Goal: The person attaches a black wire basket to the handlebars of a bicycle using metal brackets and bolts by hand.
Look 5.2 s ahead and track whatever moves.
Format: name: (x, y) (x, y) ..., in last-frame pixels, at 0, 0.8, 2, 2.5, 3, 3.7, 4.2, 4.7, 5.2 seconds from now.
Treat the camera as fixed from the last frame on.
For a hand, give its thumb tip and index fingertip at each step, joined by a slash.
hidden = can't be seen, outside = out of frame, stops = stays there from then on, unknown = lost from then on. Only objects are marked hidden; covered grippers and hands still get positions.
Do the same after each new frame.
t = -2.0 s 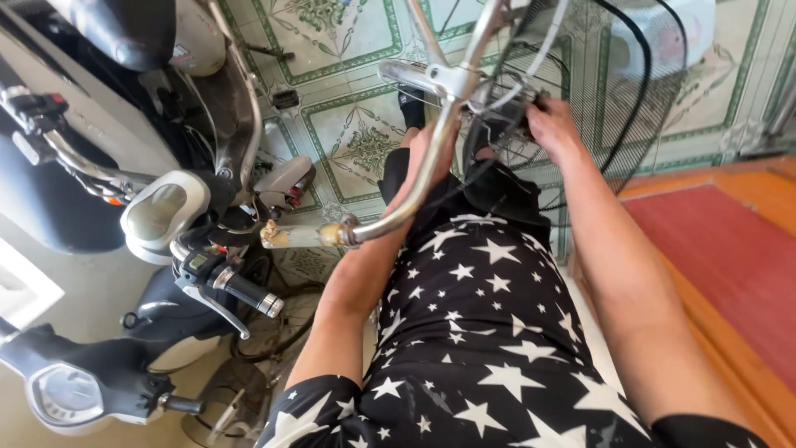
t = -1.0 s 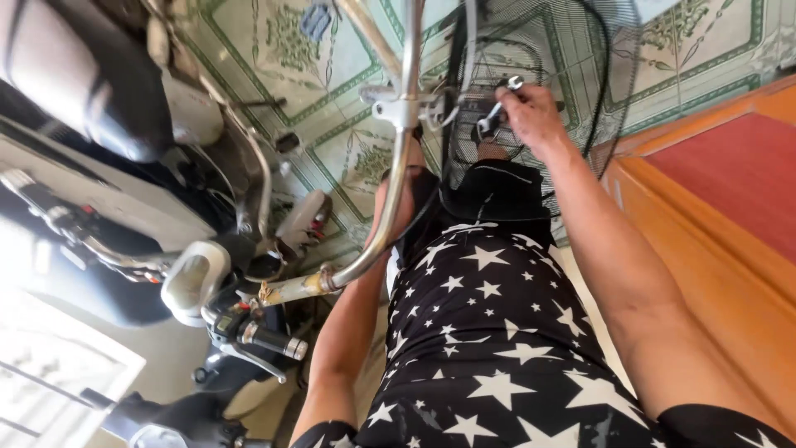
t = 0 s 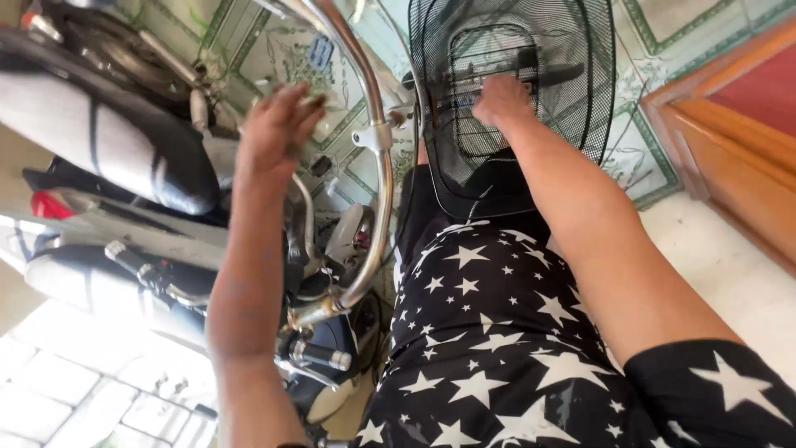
black wire basket: (510, 93) (481, 67) (488, 73) (489, 75) (484, 72) stops
dark open-end wrench: (296, 106) (366, 49) (372, 44) (379, 52) hidden hidden hidden hidden hidden
left hand: (294, 88)/(295, 82) (374, 56)/(380, 70) (369, 29)/(384, 58) (376, 37)/(385, 62) (377, 30)/(381, 62) (379, 31)/(378, 63) (378, 30)/(374, 62) stops
right hand: (479, 106)/(492, 96) (428, 97)/(421, 84) (431, 100)/(417, 71) (431, 86)/(422, 76) (424, 84)/(419, 72) (417, 78)/(416, 64) stops

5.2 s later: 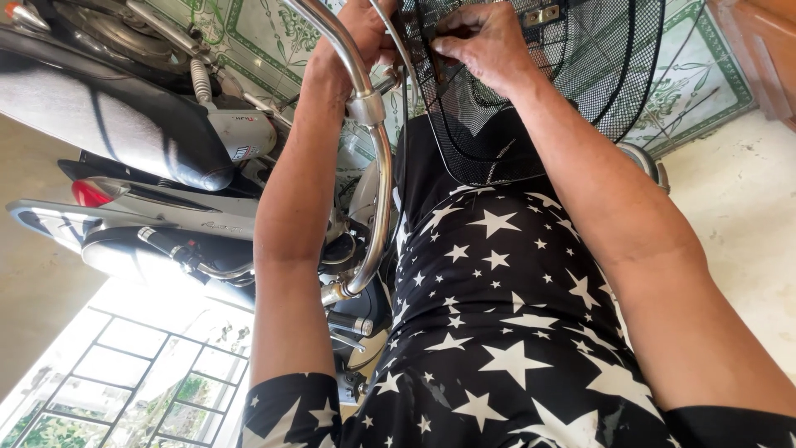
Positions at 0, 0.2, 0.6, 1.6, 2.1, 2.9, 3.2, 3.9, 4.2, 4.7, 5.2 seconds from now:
black wire basket: (532, 60) (529, 58) (531, 57) (543, 50) (552, 13) (532, 31) (526, 44) (528, 44) (534, 36) (547, 19) (558, 12)
dark open-end wrench: hidden hidden hidden hidden hidden (389, 42) (390, 33) (394, 11) (395, 16) (396, 25) hidden
left hand: outside/(396, 24) outside/(387, 27) outside/(395, 25) outside/(397, 22) outside (383, 8)/(397, 16) (391, 7)/(402, 12) (400, 4)/(408, 21) (393, 1)/(411, 13) outside/(404, 16) outside/(410, 11)
right hand: (437, 41)/(436, 31) (439, 48)/(435, 42) (435, 43)/(438, 46) (440, 28)/(441, 45) (440, 26)/(451, 48) (438, 38)/(437, 45) (435, 44)/(433, 42) (443, 43)/(441, 54) (440, 36)/(437, 49) (444, 35)/(444, 54) (448, 24)/(452, 51)

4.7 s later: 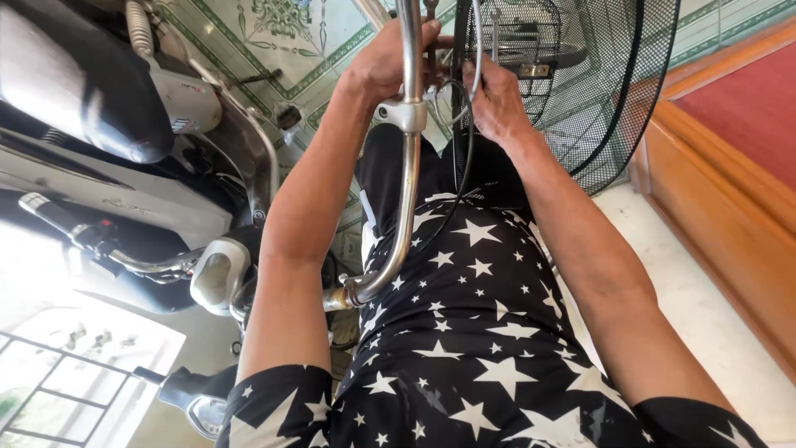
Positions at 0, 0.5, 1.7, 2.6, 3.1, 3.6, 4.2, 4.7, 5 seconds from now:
black wire basket: (562, 81) (569, 78) (563, 97) (567, 101) (565, 95) (576, 69) (571, 37) (570, 42) (564, 57)
bicycle with chrome handlebars: (405, 116) (413, 112) (400, 115) (405, 114) (404, 115) (416, 110) (442, 123) (430, 137) (419, 142)
dark open-end wrench: (432, 45) hidden (433, 57) (437, 55) (439, 55) (441, 34) (444, 9) (429, 14) (419, 19)
left hand: (433, 21)/(439, 39) (442, 18)/(445, 36) (440, 22)/(448, 27) (443, 22)/(450, 19) (447, 16)/(455, 18) (442, 27)/(444, 17) (448, 5)/(466, 9) (434, 9)/(451, 7) (418, 24)/outside
right hand: (471, 67)/(462, 83) (474, 58)/(468, 82) (467, 67)/(462, 80) (472, 57)/(470, 75) (470, 63)/(461, 77) (477, 57)/(466, 73) (481, 60)/(478, 79) (478, 71)/(467, 76) (474, 80)/(470, 96)

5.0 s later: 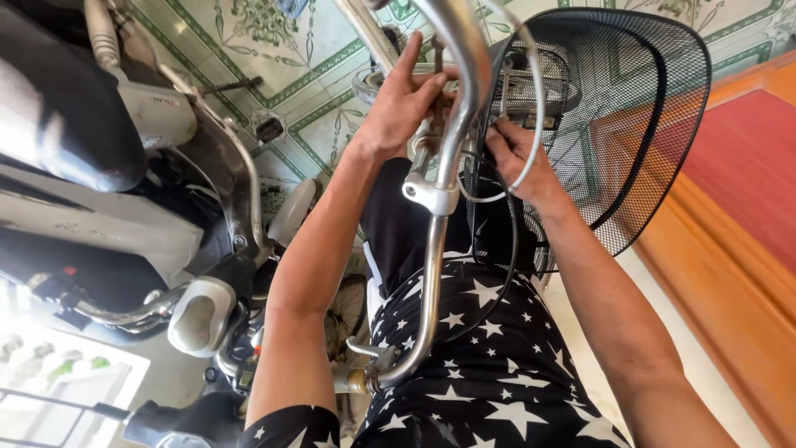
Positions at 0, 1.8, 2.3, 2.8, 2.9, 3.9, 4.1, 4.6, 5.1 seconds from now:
black wire basket: (587, 134) (565, 149) (565, 132) (573, 132) (572, 129) (584, 123) (597, 118) (666, 174) (677, 196)
bicycle with chrome handlebars: (434, 195) (448, 197) (452, 202) (452, 202) (451, 201) (451, 197) (452, 194) (456, 197) (461, 198)
shiny silver wrench: hidden hidden hidden hidden hidden hidden hidden (524, 101) (524, 120)
dark open-end wrench: (439, 75) hidden (461, 71) (471, 66) (479, 69) (472, 80) (472, 81) (474, 86) (476, 90)
right hand: (488, 134)/(481, 147) (463, 68)/(462, 41) (600, 111)/(608, 100) (566, 121)/(573, 105) (562, 119)/(568, 102) (549, 117)/(554, 106) (539, 126)/(543, 114) (537, 102)/(547, 96) (514, 108)/(520, 106)

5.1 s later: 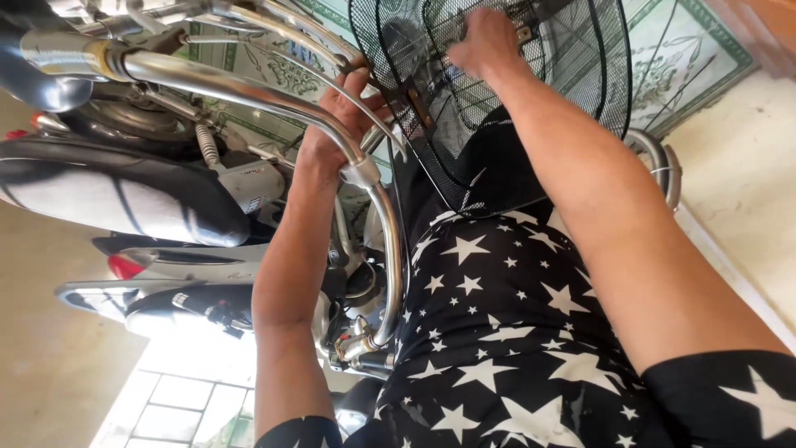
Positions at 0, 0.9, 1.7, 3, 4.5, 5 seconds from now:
black wire basket: (495, 81) (499, 113) (497, 114) (509, 133) (523, 122) (520, 104)
bicycle with chrome handlebars: (361, 173) (366, 156) stops
shiny silver wrench: (453, 63) (439, 111) (433, 123) (418, 97) hidden hidden
dark open-end wrench: (352, 72) hidden (359, 67) hidden hidden (359, 56)
left hand: (362, 70)/(372, 59) (366, 67)/(384, 59) (365, 72)/(384, 58) (376, 61)/(391, 56) (376, 80)/(390, 58) (372, 68)/(385, 46)
right hand: (463, 51)/(470, 44) (440, 120)/(439, 106) (436, 135)/(429, 117) (407, 113)/(410, 97) unknown

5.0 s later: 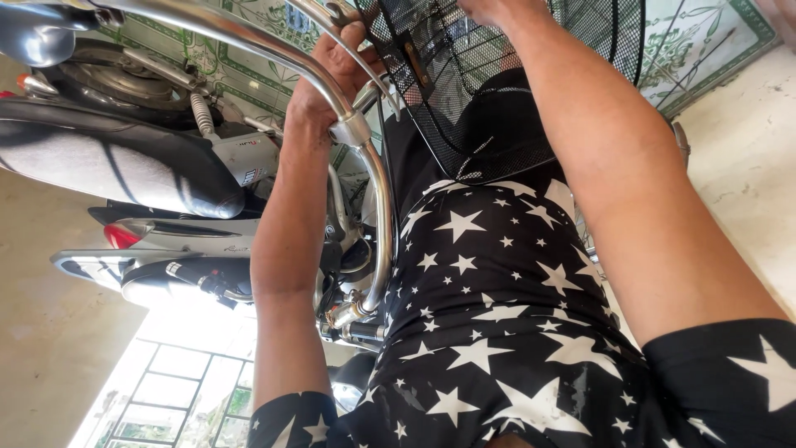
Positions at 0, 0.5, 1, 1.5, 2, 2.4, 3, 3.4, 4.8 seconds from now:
black wire basket: (504, 65) (509, 62) (513, 56) (506, 52) (514, 58) (515, 50) (513, 54) (512, 56) (505, 54)
shiny silver wrench: hidden hidden hidden hidden hidden hidden (430, 57) (415, 60) (410, 98)
left hand: (356, 34)/(373, 12) (354, 31)/(373, 12) (359, 21)/(381, 20) (357, 24)/(377, 18) (358, 18)/(380, 29) (368, 17)/(384, 5) (356, 23)/(369, 7) (359, 23)/(375, 15) (360, 27)/(377, 18)

